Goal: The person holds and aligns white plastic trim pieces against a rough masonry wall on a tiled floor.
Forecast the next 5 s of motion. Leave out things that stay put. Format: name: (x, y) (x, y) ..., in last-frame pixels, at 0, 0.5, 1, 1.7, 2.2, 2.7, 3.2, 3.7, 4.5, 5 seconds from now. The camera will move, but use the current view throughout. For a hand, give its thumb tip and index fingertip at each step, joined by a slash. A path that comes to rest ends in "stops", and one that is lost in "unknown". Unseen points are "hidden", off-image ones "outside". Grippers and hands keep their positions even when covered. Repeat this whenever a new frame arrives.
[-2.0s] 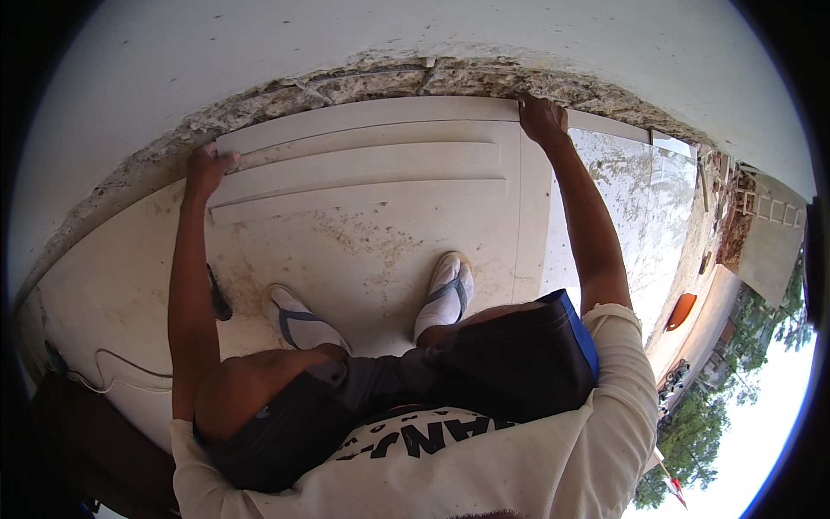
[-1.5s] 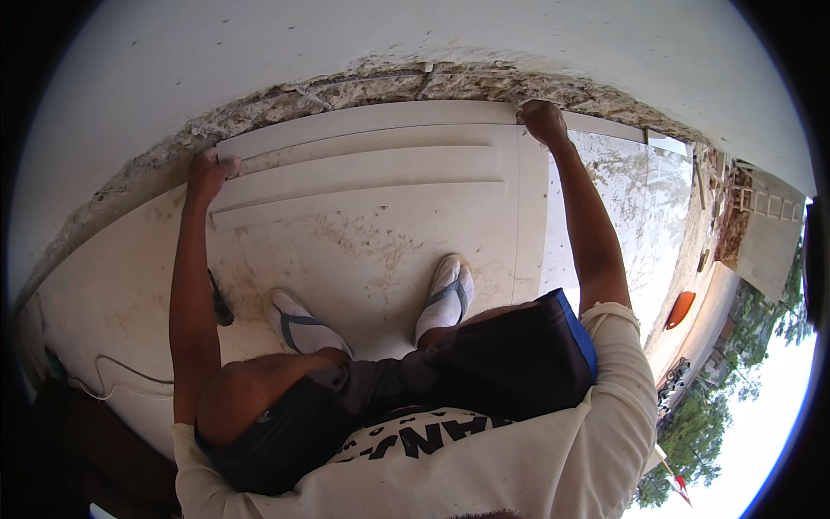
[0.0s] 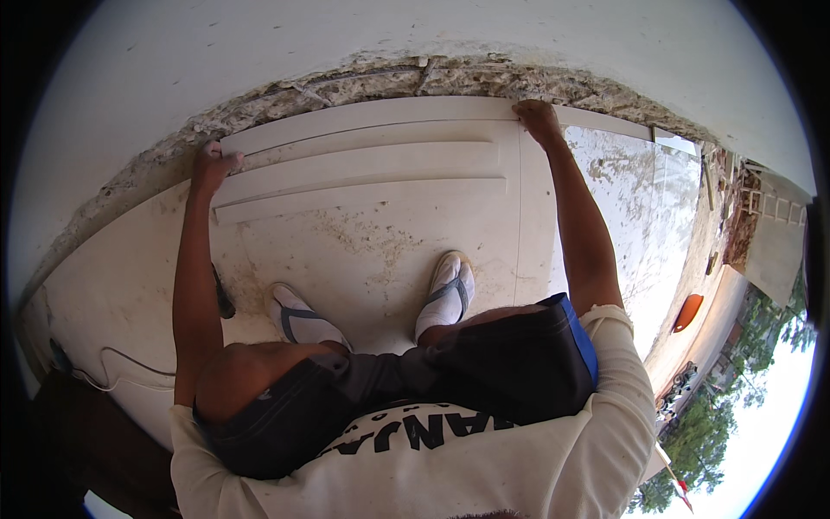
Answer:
left hand: (239, 155)/(230, 151) (238, 156)/(228, 151) (237, 157)/(228, 152) (236, 157)/(228, 152) (237, 157)/(228, 152) (238, 155)/(230, 149) (230, 154)/(227, 152) (227, 152)/(227, 152) (226, 165)/(224, 156) (208, 166)/(204, 161)

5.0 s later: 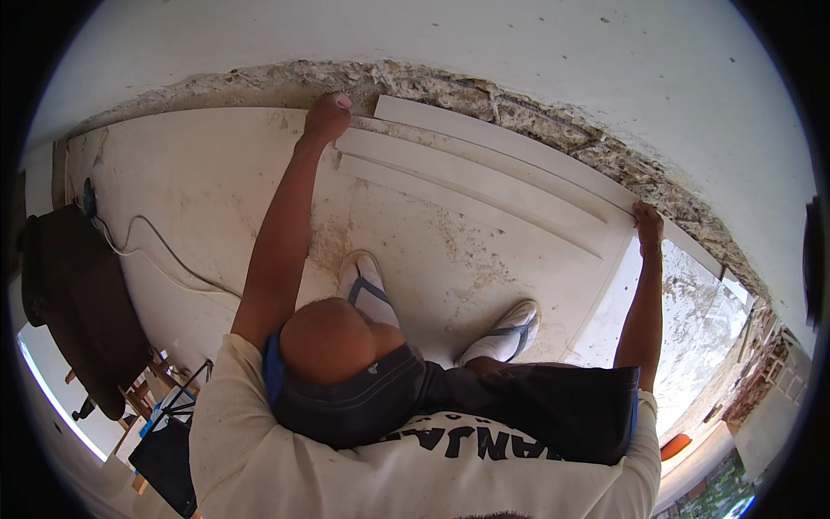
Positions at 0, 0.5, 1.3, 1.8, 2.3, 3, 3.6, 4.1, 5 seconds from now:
long white trim strip: (481, 176) (481, 176) (481, 176) (481, 176) (481, 176) (478, 176) (454, 154) (378, 137) (329, 94)
left hand: (351, 110)/(348, 103) (379, 110)/(375, 109) (375, 115)/(371, 112) (373, 116)/(371, 112) (373, 113)/(372, 108) (351, 142)/(334, 133) (279, 148)/(269, 140) (192, 164)/(187, 153) (214, 103)/(214, 94)
right hand: (635, 205)/(636, 202) (636, 205)/(637, 202) (635, 205)/(634, 204) (636, 203)/(635, 202) (635, 203)/(637, 202) (591, 241)/(605, 218) (594, 227)/(604, 201) (551, 199)/(561, 165) (418, 112)/(435, 101)

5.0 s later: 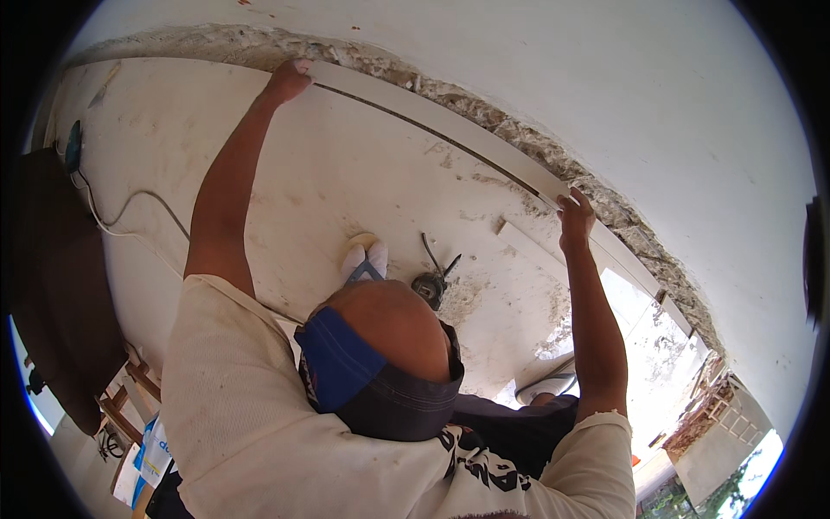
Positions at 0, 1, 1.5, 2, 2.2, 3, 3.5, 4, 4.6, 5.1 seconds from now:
long white trim strip: (451, 126) (437, 125) (433, 122) (428, 123) (427, 122) (420, 118) (418, 116) (421, 117) (416, 115) (414, 114)
left hand: (312, 78)/(310, 66) (301, 79)/(302, 68) (297, 78)/(299, 66) (294, 79)/(296, 67) (293, 79)/(294, 67) (290, 77)/(292, 65) (292, 71)/(291, 68) (291, 61)/(292, 63) (279, 57)/(286, 54) (272, 60)/(275, 60)
right hand: (561, 197)/(569, 189) (550, 192)/(553, 193) (550, 190)/(552, 191) (542, 190)/(548, 187) (544, 191)/(551, 187) (532, 182)/(536, 176) (531, 180)/(538, 168) (536, 181)/(541, 173) (543, 186)/(546, 171) (531, 189)/(543, 168)

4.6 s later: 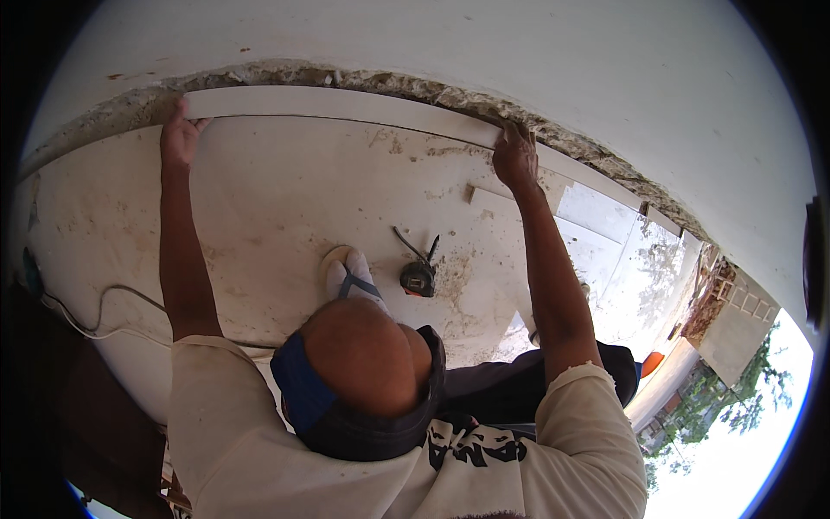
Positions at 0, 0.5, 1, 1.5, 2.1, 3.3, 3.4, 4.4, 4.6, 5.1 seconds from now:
left hand: (182, 101)/(189, 93) (177, 107)/(181, 103) (188, 95)/(195, 95) (208, 115)/(206, 103) (204, 119)/(205, 104) (198, 96)/(195, 95) stops
right hand: (502, 139)/(501, 122) (491, 146)/(497, 121) (494, 147)/(498, 125) (500, 141)/(501, 125) (487, 142)/(490, 119) (490, 125)/(489, 121) (490, 125)/(489, 120) (490, 124)/(489, 120) (491, 125)/(489, 121) (497, 129)/(492, 121)

